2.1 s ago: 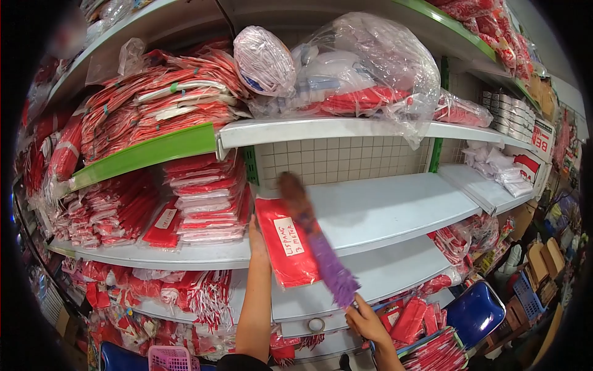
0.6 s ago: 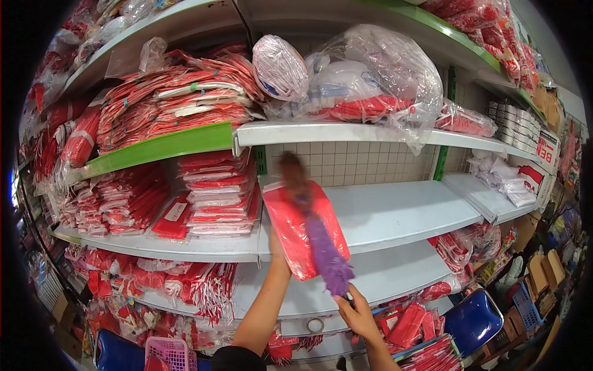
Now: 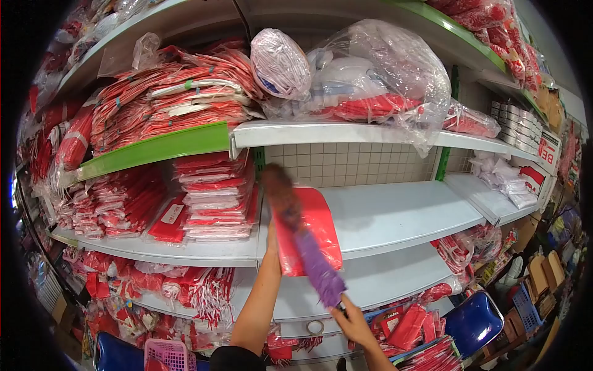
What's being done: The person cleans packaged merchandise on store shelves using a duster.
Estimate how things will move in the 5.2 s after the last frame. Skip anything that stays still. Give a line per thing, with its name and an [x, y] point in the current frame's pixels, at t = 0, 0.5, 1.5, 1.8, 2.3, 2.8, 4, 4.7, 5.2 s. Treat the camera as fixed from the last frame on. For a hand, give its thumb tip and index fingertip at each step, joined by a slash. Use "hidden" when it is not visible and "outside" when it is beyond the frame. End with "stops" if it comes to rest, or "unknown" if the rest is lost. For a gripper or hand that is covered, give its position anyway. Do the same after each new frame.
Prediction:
purple and brown feather duster: [307, 243] [324, 219] [342, 217] [345, 211] stops
red cloth packet with white label: [308, 232] [295, 229] [299, 231] [305, 232] [304, 229] [258, 253] [201, 168] [200, 166] [191, 163]
left hand: [276, 212]/[290, 208] [272, 214]/[281, 210] [272, 214]/[284, 210] [277, 214]/[289, 212] [297, 209]/[297, 208] [219, 263]/[226, 244] [164, 152]/[174, 150] [176, 161]/[173, 154] [174, 168]/[168, 158]
right hand: [332, 310]/[336, 297] [327, 275]/[335, 269] [346, 273]/[355, 265] [345, 239]/[364, 228] [332, 218]/[303, 215] [296, 233]/[264, 226] [234, 167]/[239, 162] [233, 158]/[252, 147] [217, 180]/[229, 159]

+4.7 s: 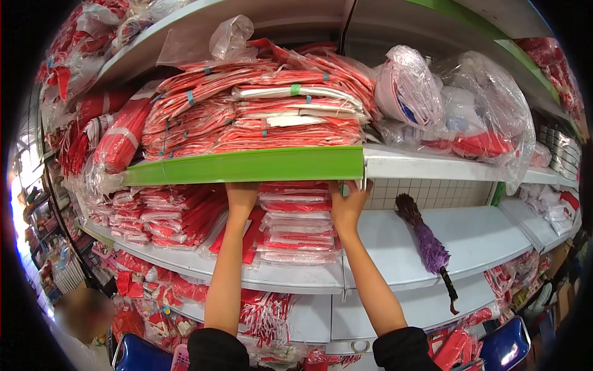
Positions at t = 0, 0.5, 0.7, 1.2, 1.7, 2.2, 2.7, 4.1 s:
red cloth packet with white label: outside outside outside outside outside outside outside [152, 348]
left hand: [256, 175]/[253, 166] [261, 186]/[252, 173] [246, 216]/[239, 201] outside unknown
right hand: [333, 180]/[354, 170] [319, 206]/[336, 183] [311, 234]/[324, 212] [291, 370]/[288, 368] outside outside outside [148, 335]/[146, 330]

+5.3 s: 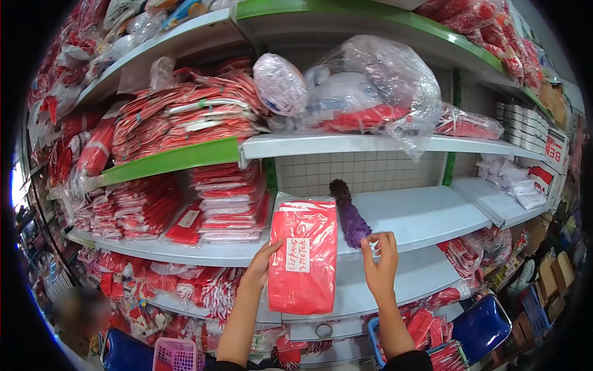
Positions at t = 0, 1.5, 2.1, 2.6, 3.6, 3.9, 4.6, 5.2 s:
purple and brown feather duster: [351, 219] [323, 234] [307, 254] [316, 257] [298, 266] [319, 261] [351, 226] [311, 252]
red cloth packet with white label: [303, 255] [306, 247] [310, 245] [305, 246] [310, 244] [307, 242] [326, 277] [329, 287]
left hand: [280, 239]/[288, 238] [269, 215]/[298, 218] [252, 221]/[285, 218] [252, 221]/[287, 219] [271, 216]/[292, 217] [280, 220]/[292, 220] [300, 254]/[312, 247] [305, 292]/[322, 278]
right hand: [364, 244]/[368, 241] [335, 276]/[337, 291] [324, 306]/[326, 318] [315, 314]/[315, 323] [309, 318]/[310, 317] [329, 317]/[329, 315] [366, 292]/[348, 303] [332, 321]/[336, 318]

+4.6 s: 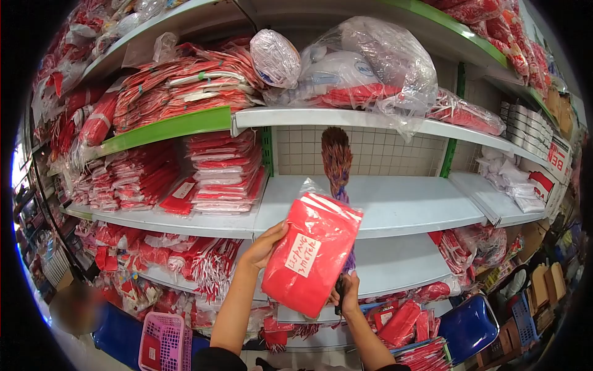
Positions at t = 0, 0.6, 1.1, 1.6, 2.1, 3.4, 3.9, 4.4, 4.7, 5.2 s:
purple and brown feather duster: [341, 204] [298, 226] [279, 291] [312, 257] [282, 276] [332, 200] stops
red cloth packet with white label: [311, 253] [315, 265] [288, 259] [262, 258] [277, 254] [249, 223] [194, 201] [197, 162] [196, 148] [190, 152]
left hand: [285, 225]/[298, 220] [287, 264]/[306, 253] [248, 268]/[266, 258] [231, 260]/[251, 242] [236, 265]/[255, 250] [200, 221]/[240, 213] [159, 206]/[173, 189] [170, 151]/[175, 135] [171, 171]/[165, 150] [174, 160]/[168, 159]
right hand: [350, 272]/[332, 282] [312, 297]/[317, 295] [330, 328]/[334, 322] [331, 321]/[334, 317] [324, 329]/[329, 321] [250, 261]/[255, 228] [210, 214]/[216, 193] [221, 143]/[213, 139] [234, 130]/[221, 127] [224, 156]/[211, 149]

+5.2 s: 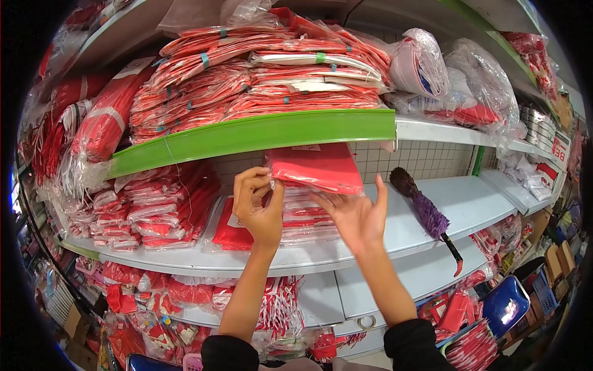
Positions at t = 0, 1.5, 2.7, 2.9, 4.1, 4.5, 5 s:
red cloth packet with white label: [315, 169] [307, 154] hidden hidden hidden hidden hidden
red cloth packet with white label: outside outside outside outside outside outside [173, 329]
left hand: [277, 182]/[270, 181] [287, 187]/[267, 162] outside outside outside outside [147, 339]/[154, 328]
right hand: [377, 176]/[341, 165] [309, 203]/[327, 164] [322, 367]/[324, 364] outside outside [171, 369]/[166, 369] [189, 328]/[181, 318]

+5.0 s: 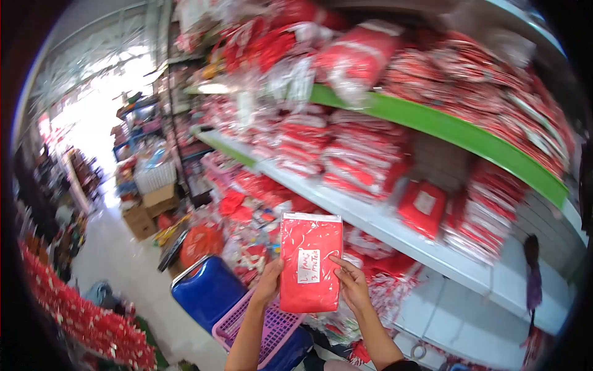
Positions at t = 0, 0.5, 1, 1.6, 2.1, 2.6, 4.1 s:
purple and brown feather duster: [534, 280] [534, 280] [541, 285] [530, 297] [525, 294] [513, 288] [513, 315]
red cloth packet with white label: [310, 263] [458, 296] [523, 296] [521, 286] [520, 288] [522, 287] [517, 284]
left hand: [281, 260]/[293, 254] [454, 282]/[453, 277] [526, 283]/[527, 274] [525, 269]/[526, 266] [521, 259]/[525, 266] [517, 262]/[524, 270] [521, 258]/[523, 260]
right hand: [336, 272]/[332, 259] [470, 321]/[475, 306] [534, 317]/[541, 311] [508, 348]/[500, 355] [514, 342]/[504, 354] [509, 337]/[500, 349] [489, 362]/[480, 369]

